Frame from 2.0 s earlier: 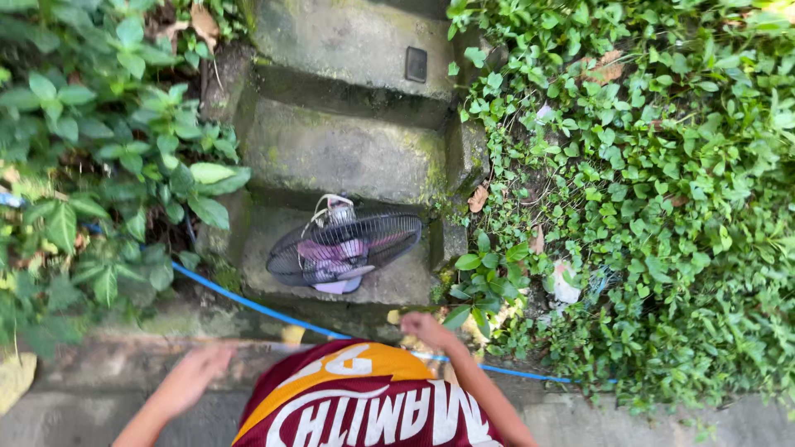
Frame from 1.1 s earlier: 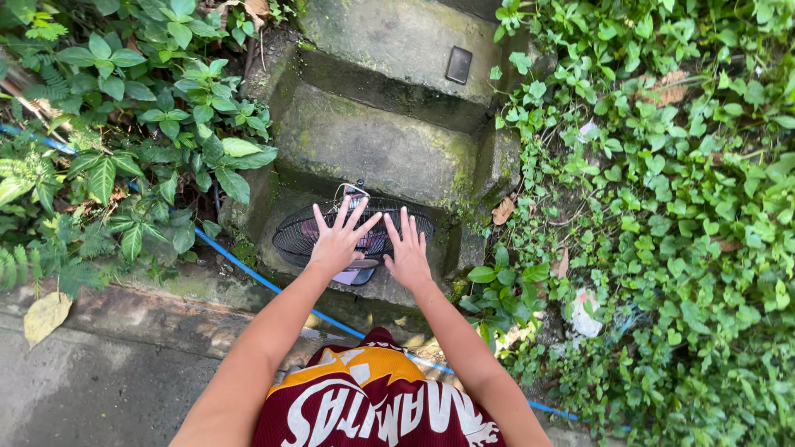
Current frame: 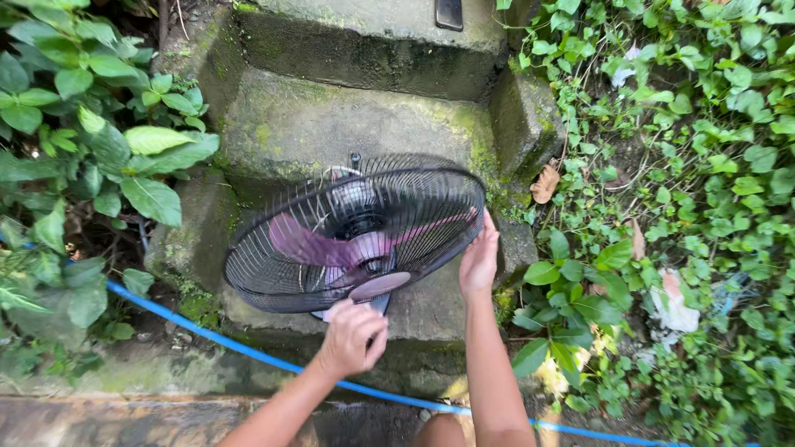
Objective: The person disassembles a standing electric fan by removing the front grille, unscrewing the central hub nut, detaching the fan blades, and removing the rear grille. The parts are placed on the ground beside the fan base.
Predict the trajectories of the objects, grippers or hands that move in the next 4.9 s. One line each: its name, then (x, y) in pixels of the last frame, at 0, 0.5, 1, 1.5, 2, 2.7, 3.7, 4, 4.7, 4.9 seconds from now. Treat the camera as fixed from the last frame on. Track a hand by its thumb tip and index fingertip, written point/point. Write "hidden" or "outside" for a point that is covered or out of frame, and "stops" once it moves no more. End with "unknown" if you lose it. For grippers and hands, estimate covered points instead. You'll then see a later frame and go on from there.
electric fan with pink blades: (360, 223) (348, 254) (362, 224) (352, 222) (351, 249) (366, 302) (371, 297) (374, 289) (354, 275) (348, 236)
front fan grille: (370, 267) (360, 257) (358, 263) (309, 262) (302, 274) (301, 289) (305, 284) (300, 282) (317, 267) (316, 258)
left hand: (388, 330)/(386, 319) (369, 313)/(340, 300) (379, 252)/(363, 233) (368, 254)/(352, 235) (378, 304)/(365, 277) (426, 309)/(432, 290) (455, 322)/(433, 288) (456, 322)/(438, 289) (254, 288)/(219, 276) (265, 282)/(274, 259)
right hand: (494, 229)/(483, 205) (470, 241)/(462, 216) (461, 265)/(471, 235) (401, 324)/(443, 303) (396, 336)/(443, 316) (417, 347)/(443, 312) (419, 335)/(449, 325) (417, 327)/(444, 326) (398, 322)/(459, 291) (402, 323)/(459, 288)

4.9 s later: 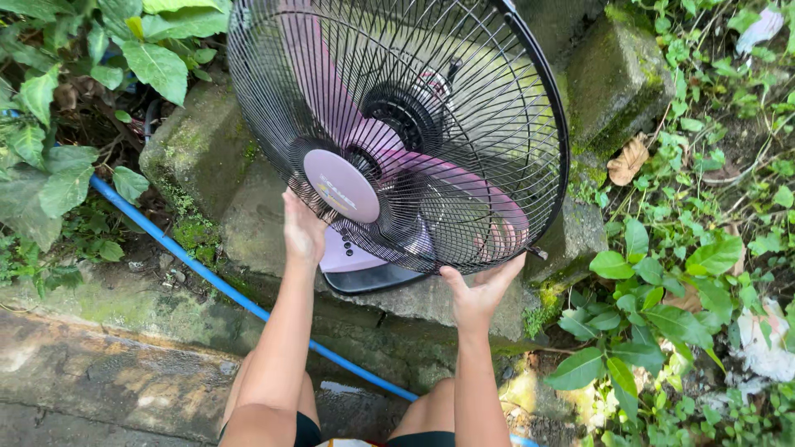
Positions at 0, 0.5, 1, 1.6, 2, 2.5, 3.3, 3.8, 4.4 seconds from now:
electric fan with pink blades: (397, 122) (403, 128) (401, 126) (404, 126) (404, 130) (425, 134) (450, 135) (449, 133) (444, 127)
front fan grille: (348, 176) (358, 190) (357, 188) (361, 191) (363, 192) (413, 199) (466, 201) (468, 200) (464, 195)
left hand: (284, 192)/(299, 173) (293, 199)/(302, 175) (291, 195)/(300, 171) (294, 197)/(301, 172) (294, 200)/(302, 176) (329, 220)/(306, 194) (363, 247)/(324, 214) (316, 231)/(350, 221) (305, 230)/(318, 219)
right hand: (441, 270)/(521, 242) (390, 266)/(409, 250) (406, 245)/(390, 240) (403, 246)/(400, 237) (382, 213)/(396, 199) (405, 205)/(413, 193) (417, 242)/(419, 232) (433, 252)/(401, 221) (428, 251)/(404, 220)

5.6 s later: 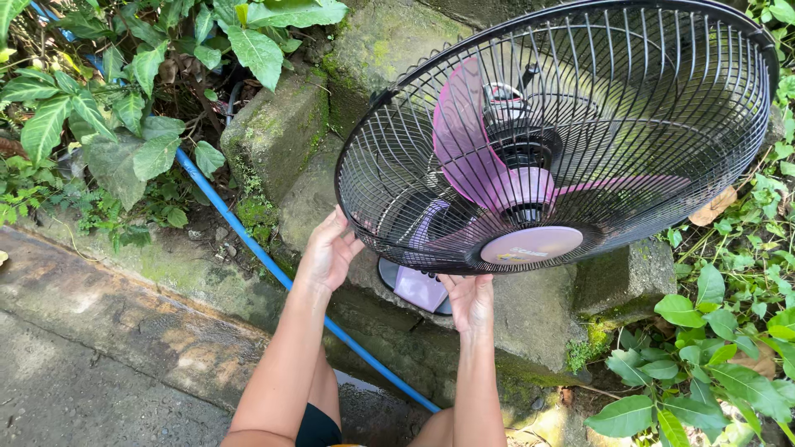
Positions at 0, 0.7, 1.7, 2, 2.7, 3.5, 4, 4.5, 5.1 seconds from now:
left hand: (341, 209)/(357, 204) (313, 173)/(343, 166) (351, 123)/(357, 107) (375, 102)/(378, 92) (394, 107)/(366, 111) (395, 98)/(370, 79) (386, 94)/(370, 76) (384, 90)/(372, 63) (386, 93)/(374, 49)
right hand: (487, 275)/(465, 248) (484, 274)/(474, 254) (480, 268)/(473, 267) (479, 268)/(474, 268) (479, 273)/(468, 258) (477, 274)/(466, 260) (547, 287)/(501, 268) (568, 271)/(567, 251) (571, 272)/(570, 250)

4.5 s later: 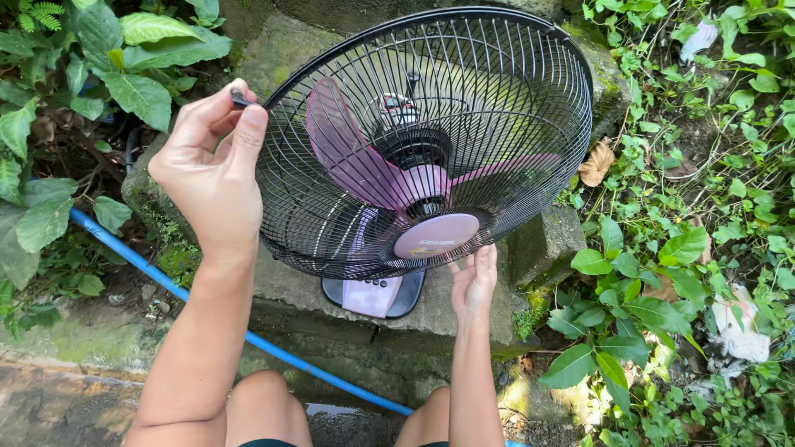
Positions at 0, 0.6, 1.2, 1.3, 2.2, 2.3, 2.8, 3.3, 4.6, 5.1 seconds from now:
front fan grille: (432, 214) (432, 211) (435, 208) (434, 214) (448, 219) (448, 223) (440, 248) (508, 395) outside outside
left hand: (259, 112)/(241, 88) (259, 113)/(237, 74) (319, 138)/(239, 82) (313, 141)/(238, 86) (297, 148)/(220, 88) (298, 160)/(221, 95) (305, 233)/(218, 165) (399, 387)/(390, 305) (542, 375)/(579, 378) outside
right hand: (487, 248)/(484, 231) (489, 247)/(487, 229) (498, 244)/(489, 237) (512, 238)/(497, 234) (572, 225)/(565, 203) (570, 228)/(563, 203) (569, 257)/(547, 228) (652, 392)/(632, 372) outside outside

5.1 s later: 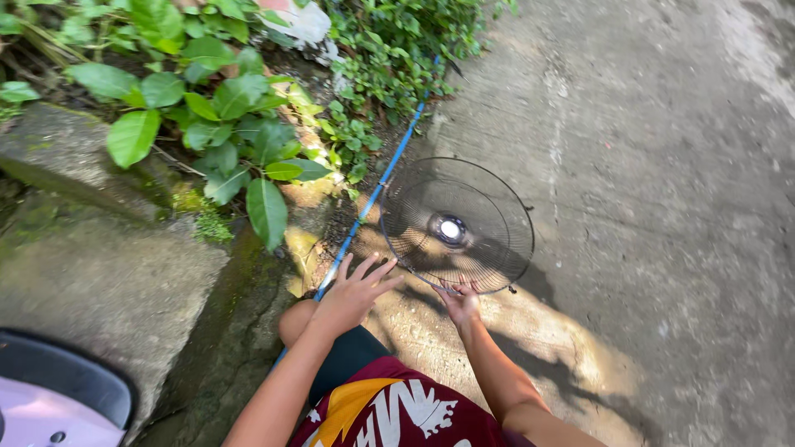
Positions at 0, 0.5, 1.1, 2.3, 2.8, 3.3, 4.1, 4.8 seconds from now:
electric fan with pink blades: (52, 404) (52, 404) (52, 404) (52, 404) outside outside outside outside
front fan grille: (456, 226) (441, 233) (435, 241) outside stops
left hand: (366, 299)/(399, 277) (398, 303)/(416, 272) (388, 299)/(409, 277) outside outside outside outside outside
right hand: (451, 284)/(460, 274) (444, 282)/(447, 279) (442, 277)/(434, 278) outside outside outside outside outside

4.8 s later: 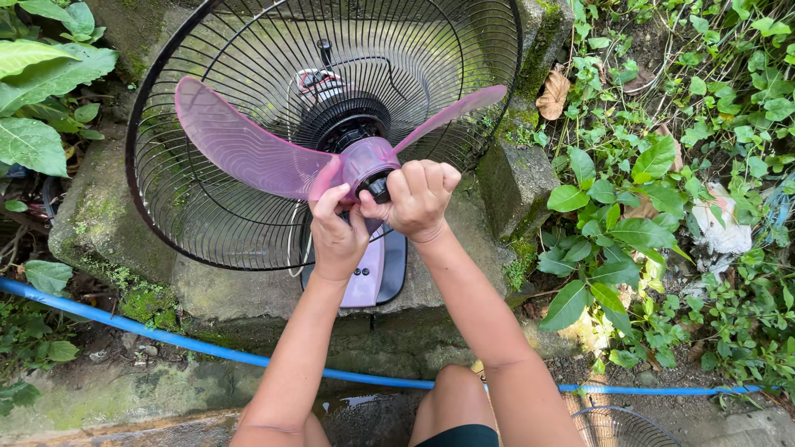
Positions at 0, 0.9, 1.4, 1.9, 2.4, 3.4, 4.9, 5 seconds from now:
black hub nut: (378, 186) (377, 188) (375, 192) (373, 192) (372, 192) (371, 190) (458, 256) (458, 264)
left hand: (357, 199)/(341, 186) (357, 200)/(339, 184) (357, 202)/(338, 187) (357, 202)/(336, 186) (357, 201)/(336, 186) (356, 200)/(349, 173) (388, 204)/(337, 171) (387, 204)/(336, 172)
right hand: (358, 186)/(397, 183) (365, 195)/(393, 183) (370, 205)/(390, 183) (369, 203)/(384, 183) (372, 203)/(384, 180) (374, 204)/(376, 185) (455, 259)/(466, 250) (455, 269)/(464, 257)

